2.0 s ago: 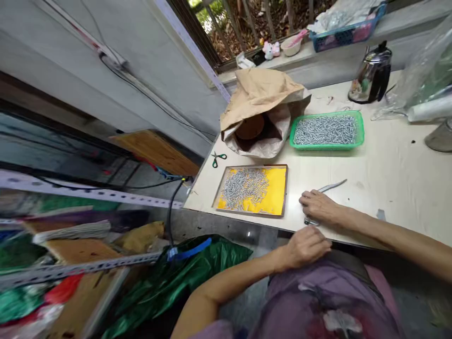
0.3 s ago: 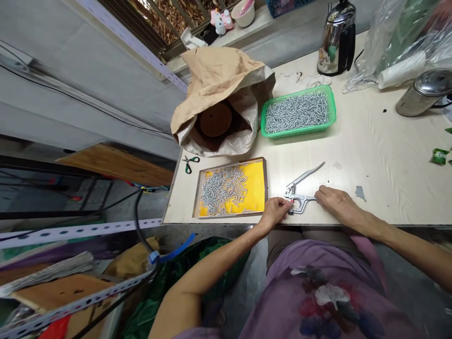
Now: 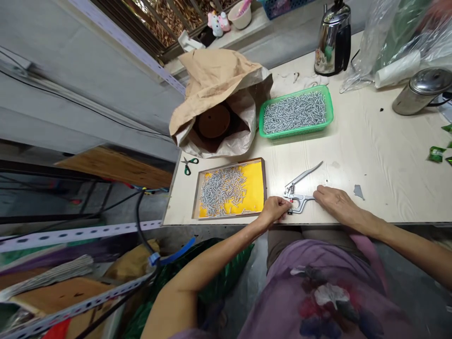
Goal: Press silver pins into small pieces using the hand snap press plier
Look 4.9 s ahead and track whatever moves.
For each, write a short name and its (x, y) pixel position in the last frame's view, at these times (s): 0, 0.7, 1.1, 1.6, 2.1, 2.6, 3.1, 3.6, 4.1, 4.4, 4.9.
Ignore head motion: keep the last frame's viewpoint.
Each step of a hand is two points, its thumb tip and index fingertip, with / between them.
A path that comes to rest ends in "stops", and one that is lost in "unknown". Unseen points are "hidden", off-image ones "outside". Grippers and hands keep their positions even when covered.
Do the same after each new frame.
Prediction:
silver snap press plier: (302, 195) (302, 195) (302, 195) (312, 190) (314, 191) (299, 192) (300, 183) (293, 193) (295, 190) (297, 193) (301, 192)
small silver pin: (292, 202) (291, 201) (291, 202) hidden hidden hidden hidden (275, 111) hidden hidden hidden
left hand: (290, 204)/(291, 210) (291, 205)/(291, 210) (293, 204)/(290, 210) (311, 199)/(315, 182) (312, 194)/(312, 192) (334, 221)/(331, 198) (276, 207)/(279, 207) (246, 189)/(249, 191) (245, 192)/(249, 194) (243, 194)/(247, 196) (288, 198)/(286, 201)
right hand: (323, 196)/(318, 204) (317, 200)/(306, 171) (318, 198)/(310, 178) (319, 198)/(312, 181) (317, 191)/(319, 192) (320, 168)/(320, 172) (288, 203)/(292, 205) (277, 111)/(274, 116) (309, 192)/(305, 194) (314, 197)/(313, 201) (324, 191)/(318, 198)

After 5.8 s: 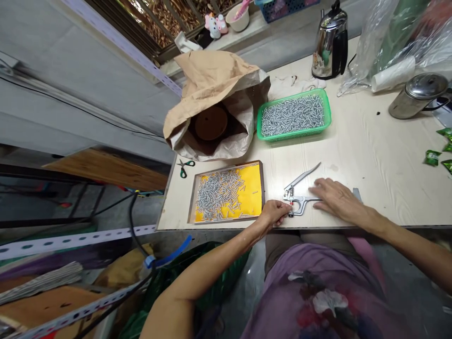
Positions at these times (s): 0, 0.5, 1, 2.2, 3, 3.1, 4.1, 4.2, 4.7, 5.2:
silver snap press plier: (301, 196) (300, 196) (311, 192) (297, 192) (300, 198) stops
small silver pin: (291, 204) (291, 204) hidden hidden (269, 145) hidden hidden hidden hidden hidden
left hand: (293, 206)/(290, 211) (294, 206)/(289, 211) (309, 201)/(310, 184) (335, 220)/(331, 200) (253, 190)/(257, 190) (252, 191)/(258, 193) (291, 205)/(288, 212) (291, 205)/(288, 212) (290, 208)/(289, 213) (289, 207)/(286, 214)
right hand: (316, 199)/(311, 191) (314, 198)/(303, 174) (317, 197)/(304, 178) (315, 169)/(316, 172) (271, 145)/(269, 150) (271, 119)/(265, 115) (326, 200)/(319, 206) (327, 200)/(318, 206) (315, 203)/(308, 177) (316, 200)/(310, 183)

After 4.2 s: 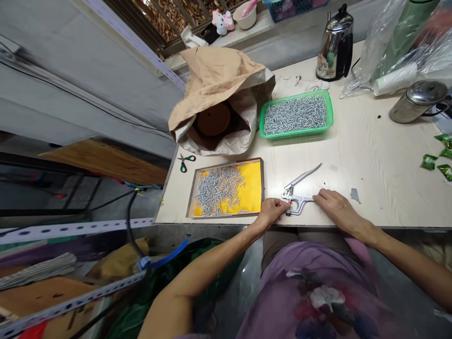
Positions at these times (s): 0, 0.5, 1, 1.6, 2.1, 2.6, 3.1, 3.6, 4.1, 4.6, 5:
silver snap press plier: (300, 196) (299, 196) (299, 197) (315, 193) (315, 194) (296, 191) (292, 192) (294, 199) (301, 195) stops
small silver pin: (290, 202) (289, 204) (289, 205) hidden hidden hidden hidden (279, 127) hidden hidden hidden
left hand: (290, 204)/(287, 210) (289, 206)/(288, 211) (288, 206)/(285, 212) (312, 202)/(313, 187) (314, 200)/(313, 189) (322, 209)/(326, 199) (243, 184)/(245, 185) (238, 185)/(243, 188) (291, 198)/(288, 201) (289, 203)/(286, 208) (290, 204)/(286, 210)
right hand: (326, 199)/(317, 205) (314, 202)/(308, 176) (315, 199)/(310, 182) (318, 201)/(317, 189) (318, 197)/(318, 190) (308, 174)/(306, 177) (276, 188)/(274, 192) (283, 130)/(275, 130) (319, 200)/(313, 204) (321, 201)/(315, 206) (321, 202)/(316, 208)

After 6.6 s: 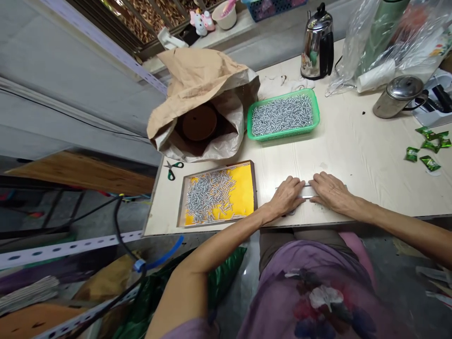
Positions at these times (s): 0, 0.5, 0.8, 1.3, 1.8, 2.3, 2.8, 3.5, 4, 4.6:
silver snap press plier: (306, 191) (300, 186) (289, 189) (288, 184) (288, 196) (288, 196) (291, 194) stops
left hand: (304, 198)/(305, 187) (307, 198)/(309, 185) (325, 217)/(323, 197) (242, 206)/(246, 206) (230, 203)/(234, 206) (224, 198)/(229, 196) (230, 188)/(233, 191) (281, 202)/(280, 206) (280, 205)/(279, 209) (282, 206)/(277, 212)
right hand: (312, 196)/(312, 188) (310, 187)/(308, 177) (305, 164)/(307, 166) (278, 200)/(282, 207) (259, 119)/(255, 113) (301, 186)/(299, 186) (304, 198)/(300, 195) (310, 196)/(304, 201) (301, 199)/(295, 175) (301, 173)/(301, 174)

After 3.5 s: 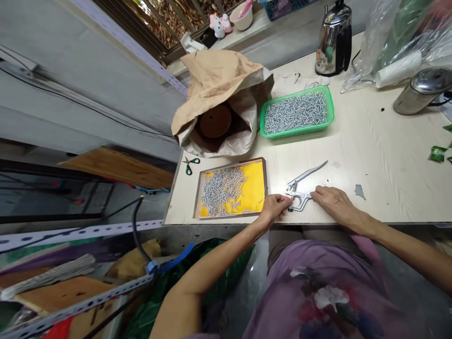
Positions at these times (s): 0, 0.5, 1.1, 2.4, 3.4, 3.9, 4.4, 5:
silver snap press plier: (304, 192) (303, 193) (303, 194) (317, 191) (302, 193) (293, 200) (293, 200) (301, 192)
small silver pin: (292, 199) (292, 201) (292, 201) hidden hidden (273, 147) hidden hidden
left hand: (291, 200)/(290, 204) (290, 203)/(289, 207) (292, 204)/(288, 210) (314, 196)/(315, 191) (337, 222)/(327, 210) (257, 197)/(259, 195) (258, 198)/(262, 202) (293, 200)/(289, 205)
right hand: (321, 195)/(315, 200) (312, 198)/(306, 173) (313, 171)/(312, 173) (321, 193)/(322, 192) (290, 204)/(290, 205) (270, 150)/(270, 152) (297, 176)/(297, 176) (322, 191)/(319, 198)

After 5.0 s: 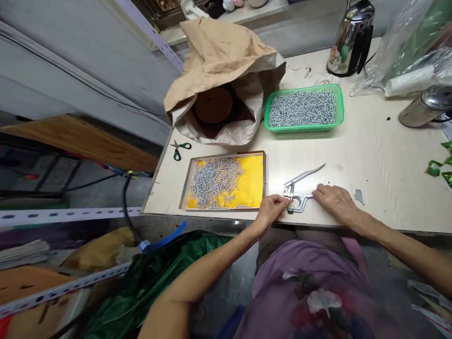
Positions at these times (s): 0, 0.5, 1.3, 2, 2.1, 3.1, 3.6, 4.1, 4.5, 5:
silver snap press plier: (302, 192) (302, 192) (301, 193) (316, 193) (316, 190) (300, 182) (301, 192) stops
small silver pin: (290, 200) (291, 203) (290, 204) hidden hidden hidden (284, 104) hidden hidden hidden
small silver pin: hidden hidden hidden hidden hidden hidden hidden hidden (248, 180) (288, 193)
left hand: (292, 199)/(288, 204) (292, 202)/(290, 208) (289, 204)/(289, 210) (315, 194)/(314, 190) (316, 193)/(314, 192) (276, 204)/(281, 199) (243, 171)/(245, 174) (239, 170)/(241, 171) (245, 181)/(248, 185) (283, 193)/(282, 196)
right hand: (323, 192)/(319, 199) (320, 194)/(317, 200) (316, 194)/(311, 174) (318, 191)/(319, 192) (319, 189)/(320, 195) (284, 199)/(289, 202) (288, 105)/(283, 106) (321, 191)/(315, 192) (319, 197)/(310, 194) (320, 196)/(317, 201)

